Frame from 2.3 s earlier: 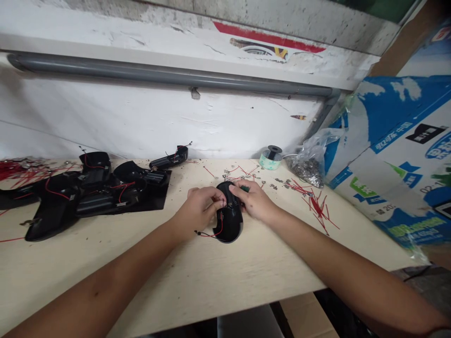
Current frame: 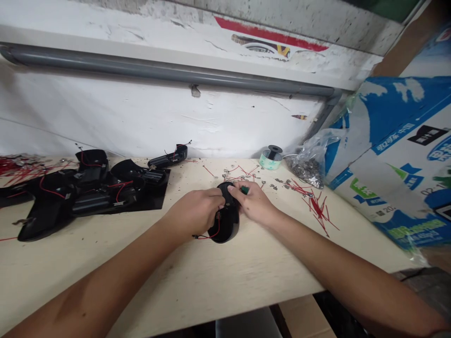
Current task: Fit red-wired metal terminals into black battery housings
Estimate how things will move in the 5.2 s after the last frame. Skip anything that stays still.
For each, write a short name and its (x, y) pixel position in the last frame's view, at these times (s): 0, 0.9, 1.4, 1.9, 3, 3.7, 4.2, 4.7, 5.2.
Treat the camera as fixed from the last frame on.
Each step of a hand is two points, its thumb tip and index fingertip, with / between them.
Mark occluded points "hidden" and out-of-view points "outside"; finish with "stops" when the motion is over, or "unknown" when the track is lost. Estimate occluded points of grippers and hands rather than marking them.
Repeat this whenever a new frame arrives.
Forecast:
black battery housing: (225, 214) (223, 212) (230, 200) (224, 194) (220, 197) (212, 195) (216, 197) (209, 189) (213, 193)
small green tool: (244, 190) (243, 189) (250, 184) (244, 184) (225, 199) (234, 190) (239, 184) stops
red-wired metal terminal: (217, 226) (215, 226) (223, 212) (218, 209) (214, 211) (205, 208) (207, 211) (201, 202) (206, 207)
left hand: (216, 205)/(221, 213) (210, 207)/(217, 212) (220, 193)/(220, 181) (220, 192)/(226, 188) (222, 190)/(223, 187) (215, 187)/(223, 190) (219, 192)/(226, 193) (211, 183)/(218, 188) (215, 184)/(224, 190)
right hand: (227, 187)/(239, 196) (226, 186)/(239, 195) (233, 177)/(239, 188) (240, 175)/(236, 172) (220, 186)/(229, 189) (233, 178)/(240, 180) (238, 174)/(244, 176) stops

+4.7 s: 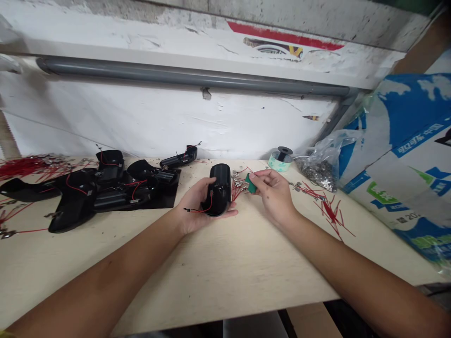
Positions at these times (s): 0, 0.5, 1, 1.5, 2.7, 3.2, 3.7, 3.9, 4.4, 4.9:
black battery housing: (218, 190) (223, 194) (223, 194) (220, 191) (224, 197) (227, 202) (231, 205) stops
red-wired metal terminal: (211, 202) (216, 207) (216, 208) (214, 205) (223, 209) (221, 209) hidden hidden hidden (221, 213)
red-wired metal terminal: hidden hidden hidden hidden (243, 187) (246, 180) (230, 185) (231, 186) (227, 191) (233, 188)
left hand: (220, 183)/(228, 188) (225, 184)/(233, 191) (227, 186)/(231, 185) (224, 186)/(227, 182) (226, 187)/(225, 185) (222, 184)/(220, 177) (233, 184)/(238, 187) (232, 183)/(237, 185) (229, 184)/(231, 184) (228, 189)/(232, 187)
right hand: (250, 174)/(256, 176) (250, 174)/(256, 176) (251, 174)/(256, 176) (250, 175)/(256, 176) (249, 187)/(246, 189) (251, 174)/(251, 178) (236, 196)/(225, 198) (239, 193)/(226, 196) (236, 198)/(223, 197) (241, 180)/(239, 176)

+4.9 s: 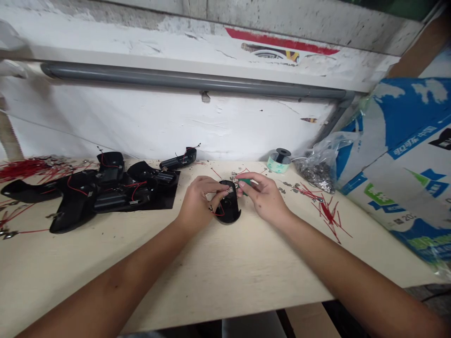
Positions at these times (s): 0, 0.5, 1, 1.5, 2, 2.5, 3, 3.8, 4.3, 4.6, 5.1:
small green tool: (246, 182) (241, 190) (237, 195) (239, 194) (238, 196) (239, 196) (239, 197) (242, 191) (241, 191) (243, 190) (250, 195)
left hand: (227, 191)/(231, 188) (228, 193)/(230, 192) (226, 193)/(228, 194) (227, 194)/(230, 199) (229, 198)/(235, 203) (229, 198)/(235, 204) (229, 198)/(234, 205) (231, 193)/(226, 187) (233, 190)/(232, 196) (234, 193)/(233, 199) (228, 193)/(224, 196)
right hand: (239, 182)/(237, 177) (235, 183)/(237, 189) (229, 193)/(230, 196) (232, 187)/(234, 198) (232, 188)/(234, 202) (232, 186)/(233, 202) (231, 188)/(237, 205) (236, 183)/(238, 198) (235, 184)/(235, 199) (234, 185)/(238, 201) (238, 192)/(247, 204)

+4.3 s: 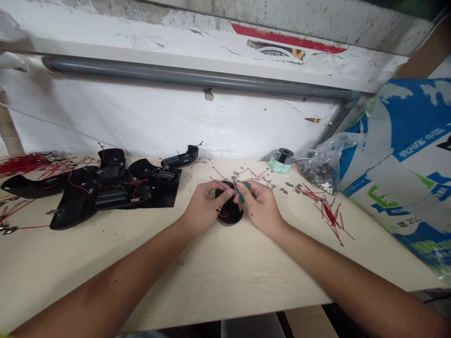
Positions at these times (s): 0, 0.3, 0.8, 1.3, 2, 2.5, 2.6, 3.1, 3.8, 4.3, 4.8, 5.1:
black battery housing: (229, 207) (229, 207) (230, 204) (231, 205) (230, 206) (232, 207) (232, 207) (234, 197) (226, 198) (228, 198) (229, 200) (229, 202)
small green tool: (244, 191) (246, 189) (253, 194) (250, 195) (249, 196) (249, 197) (249, 198) (249, 195) (249, 192) (243, 193) (239, 196) (239, 199)
red-wired metal terminal: (223, 215) (222, 215) (221, 215) (217, 219) (214, 221) (214, 222) (215, 223) (226, 210) (224, 212) (223, 212) (225, 214) (227, 216)
red-wired metal terminal: (235, 191) (235, 191) (225, 193) (228, 195) (229, 195) (229, 197) (230, 198) (236, 181) (229, 185) (228, 184) (230, 193) (230, 194)
left hand: (236, 190)/(235, 195) (237, 192)/(235, 198) (230, 192)/(226, 196) (230, 194)/(230, 197) (231, 195)/(230, 200) (231, 198)/(230, 204) (231, 199)/(231, 205) (230, 188)/(222, 185) (227, 188)/(232, 185) (229, 193)/(233, 186) (230, 193)/(232, 187) (233, 195)/(233, 187)
right hand: (238, 183)/(238, 198) (237, 184)/(240, 200) (240, 191)/(249, 204) (236, 189)/(244, 204) (234, 190)/(242, 205) (235, 191)/(242, 205) (235, 191)/(242, 206) (240, 183)/(244, 199) (244, 184)/(239, 185) (239, 184)/(240, 183) (233, 189)/(234, 194) (231, 191)/(232, 189)

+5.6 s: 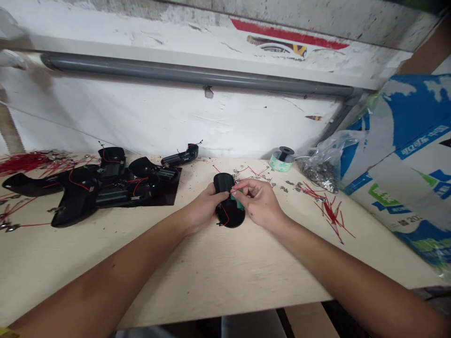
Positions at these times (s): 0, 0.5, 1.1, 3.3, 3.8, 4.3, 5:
black battery housing: (123, 193) (123, 193) (123, 193) (116, 195) (122, 193) (159, 196) (215, 202)
left hand: (234, 193)/(232, 186) (232, 193)/(231, 187) (233, 197)/(233, 189) (136, 207)/(137, 183) (121, 206)/(137, 177) unknown

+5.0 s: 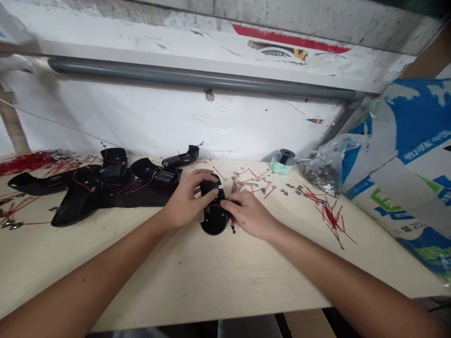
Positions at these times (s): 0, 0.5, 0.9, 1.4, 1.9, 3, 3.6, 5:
black battery housing: (213, 205) (212, 212) (213, 216) (214, 225) (210, 232) stops
small green tool: hidden (242, 193) (236, 201) (231, 195) (230, 201) (232, 200) (230, 203) hidden
red-wired metal terminal: hidden (233, 194) (224, 197) (224, 200) (224, 205) stops
left hand: (217, 190)/(220, 183) (222, 195)/(223, 196) (223, 199)/(226, 199) (224, 200)/(227, 206) (227, 206)/(226, 209) (225, 206)/(223, 208) stops
right hand: (220, 202)/(230, 218) (237, 196)/(231, 194) (232, 201)/(222, 196) (223, 197)/(224, 200) (223, 198)/(227, 206) (225, 196)/(227, 205) (223, 199)/(229, 209) (235, 210)/(240, 222)

